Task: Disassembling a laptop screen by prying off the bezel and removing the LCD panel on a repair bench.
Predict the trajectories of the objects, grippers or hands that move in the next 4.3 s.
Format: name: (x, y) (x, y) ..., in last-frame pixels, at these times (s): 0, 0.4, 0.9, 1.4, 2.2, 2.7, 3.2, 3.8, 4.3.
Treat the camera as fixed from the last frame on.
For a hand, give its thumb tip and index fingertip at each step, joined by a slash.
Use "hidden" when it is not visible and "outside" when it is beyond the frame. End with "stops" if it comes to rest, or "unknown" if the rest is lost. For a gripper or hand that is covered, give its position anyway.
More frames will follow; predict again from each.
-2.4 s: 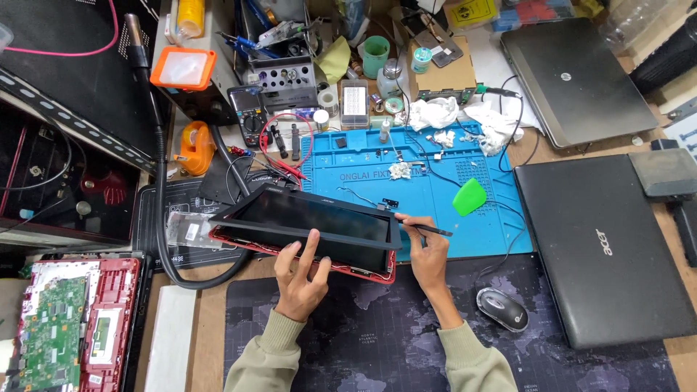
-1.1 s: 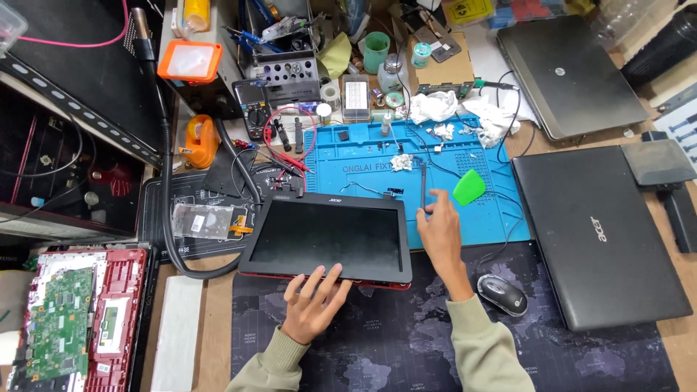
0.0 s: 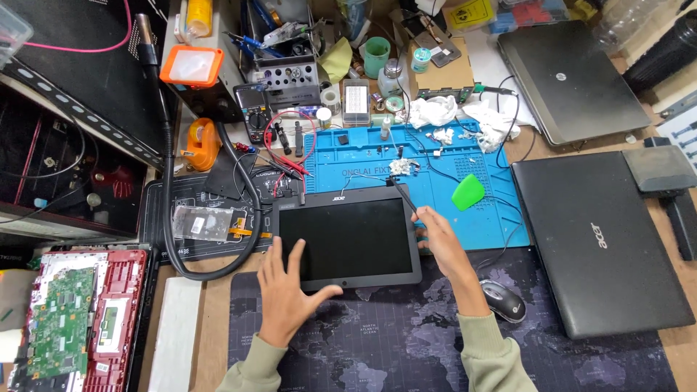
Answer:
black Acer screen bezel: (346, 241) (357, 241) (368, 236) (366, 236) (366, 238) (367, 237) (366, 236) (363, 235) (357, 235)
red laptop lid with LCD panel: (346, 242) (357, 242) (369, 239) stops
thin black pry tool: (405, 197) (421, 203) (429, 198) (403, 212) (402, 206) (414, 202) (415, 200) (354, 165) (287, 87)
left hand: (340, 289)/(302, 240) (304, 239)/(294, 226) (307, 230)/(303, 221) (295, 187)/(297, 180) (305, 179)/(303, 171) (304, 179)/(307, 178) (298, 176)/(306, 179) (291, 163)/(302, 174) (290, 163)/(301, 173)
right hand: (419, 210)/(415, 227) (433, 215)/(423, 229) (446, 212)/(436, 225) (412, 224)/(406, 224) (412, 228)/(408, 219) (412, 228)/(411, 222) (407, 227)/(410, 216) (355, 157)/(357, 157) (288, 84)/(287, 83)

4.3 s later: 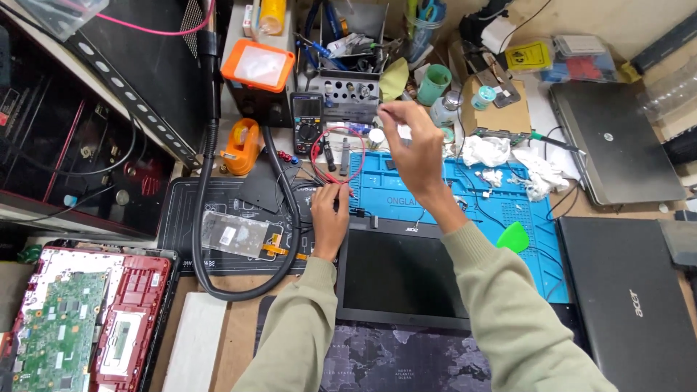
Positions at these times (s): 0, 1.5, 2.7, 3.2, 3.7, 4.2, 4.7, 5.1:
thin black pry tool: (379, 114) (348, 154) (333, 97) hidden hidden hidden hidden hidden
black wired computer mouse: (540, 359) (540, 359) (540, 359) (540, 359) (540, 359) (540, 359) (537, 358) (563, 358)
left hand: (345, 186)/(352, 197) (350, 184)/(353, 195) (349, 186)/(353, 196) (351, 189)/(353, 196) (353, 212)/(357, 208) (346, 224)/(345, 214) (457, 266)/(458, 251) (459, 260)/(456, 242)
right hand: (380, 111)/(380, 110) (351, 154)/(348, 142) (336, 98)/(332, 95) (407, 203)/(407, 194) (476, 271)/(485, 261) (471, 291)/(483, 269) (530, 372)/(547, 338) (544, 353)/(591, 340)

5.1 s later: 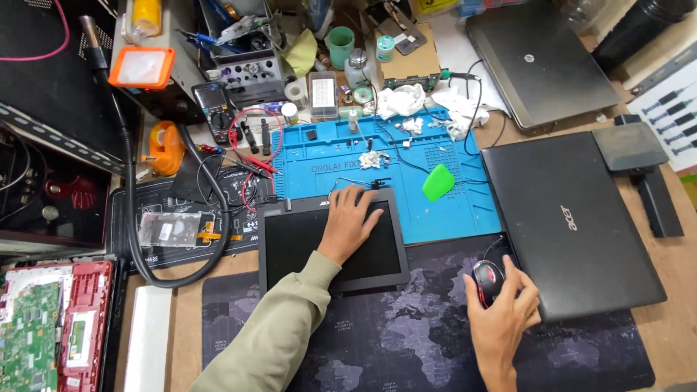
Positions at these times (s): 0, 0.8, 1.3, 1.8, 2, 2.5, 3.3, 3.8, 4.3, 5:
left hand: (380, 211)/(375, 194) (377, 196)/(371, 185) (376, 204)/(366, 193) stops
right hand: (466, 281)/(506, 259) (384, 218)/(399, 204) (389, 211)/(401, 204) (385, 205)/(400, 202) (397, 206)/(396, 198) (400, 220)/(384, 210) (395, 220)/(386, 211) (395, 219)/(388, 217) stops

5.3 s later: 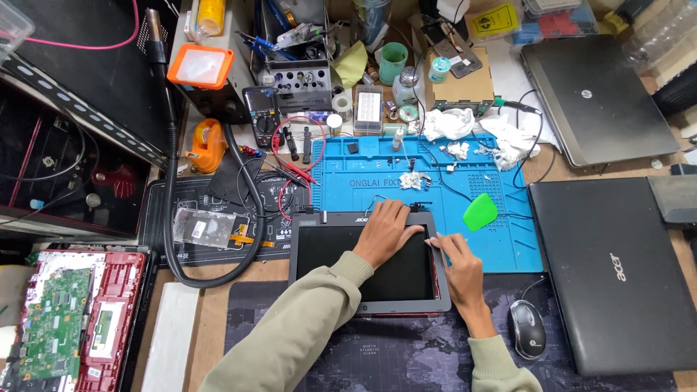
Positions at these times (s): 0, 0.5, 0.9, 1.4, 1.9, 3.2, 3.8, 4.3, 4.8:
left hand: (420, 227)/(407, 213) (422, 225)/(407, 216) (421, 224)/(406, 216) (415, 226)/(405, 211) (368, 226)/(359, 209) (367, 226)/(351, 218) (367, 226)/(351, 218) (367, 228)/(352, 216) (349, 225)/(339, 211)

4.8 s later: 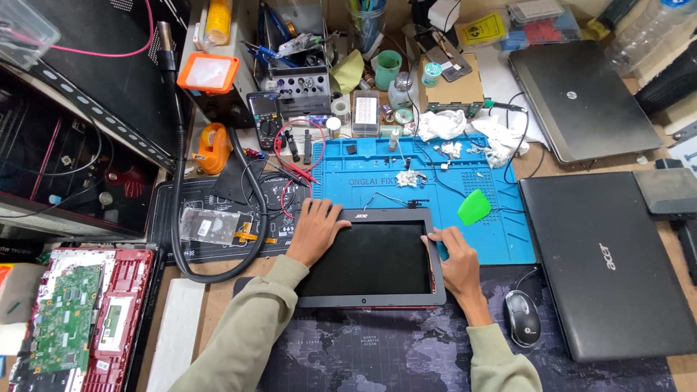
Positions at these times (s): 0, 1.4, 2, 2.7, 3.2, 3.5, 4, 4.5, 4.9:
left hand: (349, 221)/(339, 208) (349, 221)/(339, 212) (349, 220)/(339, 211) (341, 222)/(332, 206) (340, 221)/(333, 211) (340, 221)/(333, 210) (340, 220)/(334, 211) (333, 217)/(330, 204) (306, 201)/(314, 204)

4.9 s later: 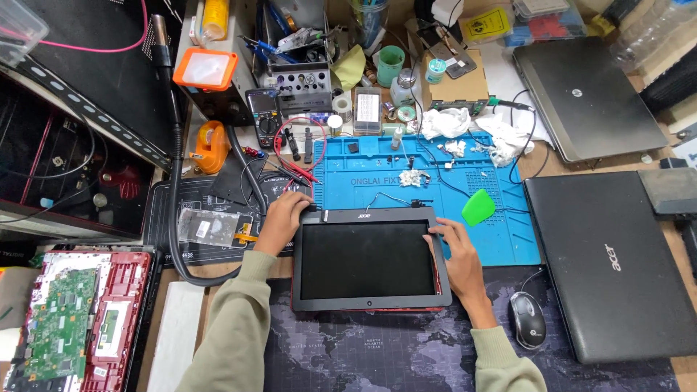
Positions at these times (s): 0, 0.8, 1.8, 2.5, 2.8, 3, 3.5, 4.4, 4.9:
left hand: (307, 201)/(314, 204) (314, 198)/(316, 194) (421, 197)/(409, 205) (364, 218)/(360, 205) (299, 244)/(295, 233) (309, 247)/(298, 232) (304, 248)/(296, 244) (295, 254)/(294, 235) (296, 255)/(293, 232)
right hand: (425, 238)/(431, 234) (427, 236)/(430, 233) (427, 237)/(431, 236) (427, 239)/(430, 231) (450, 232)/(439, 222) (449, 233)/(444, 221) (446, 235)/(445, 218) (446, 238)/(449, 211) (450, 234)/(449, 213)

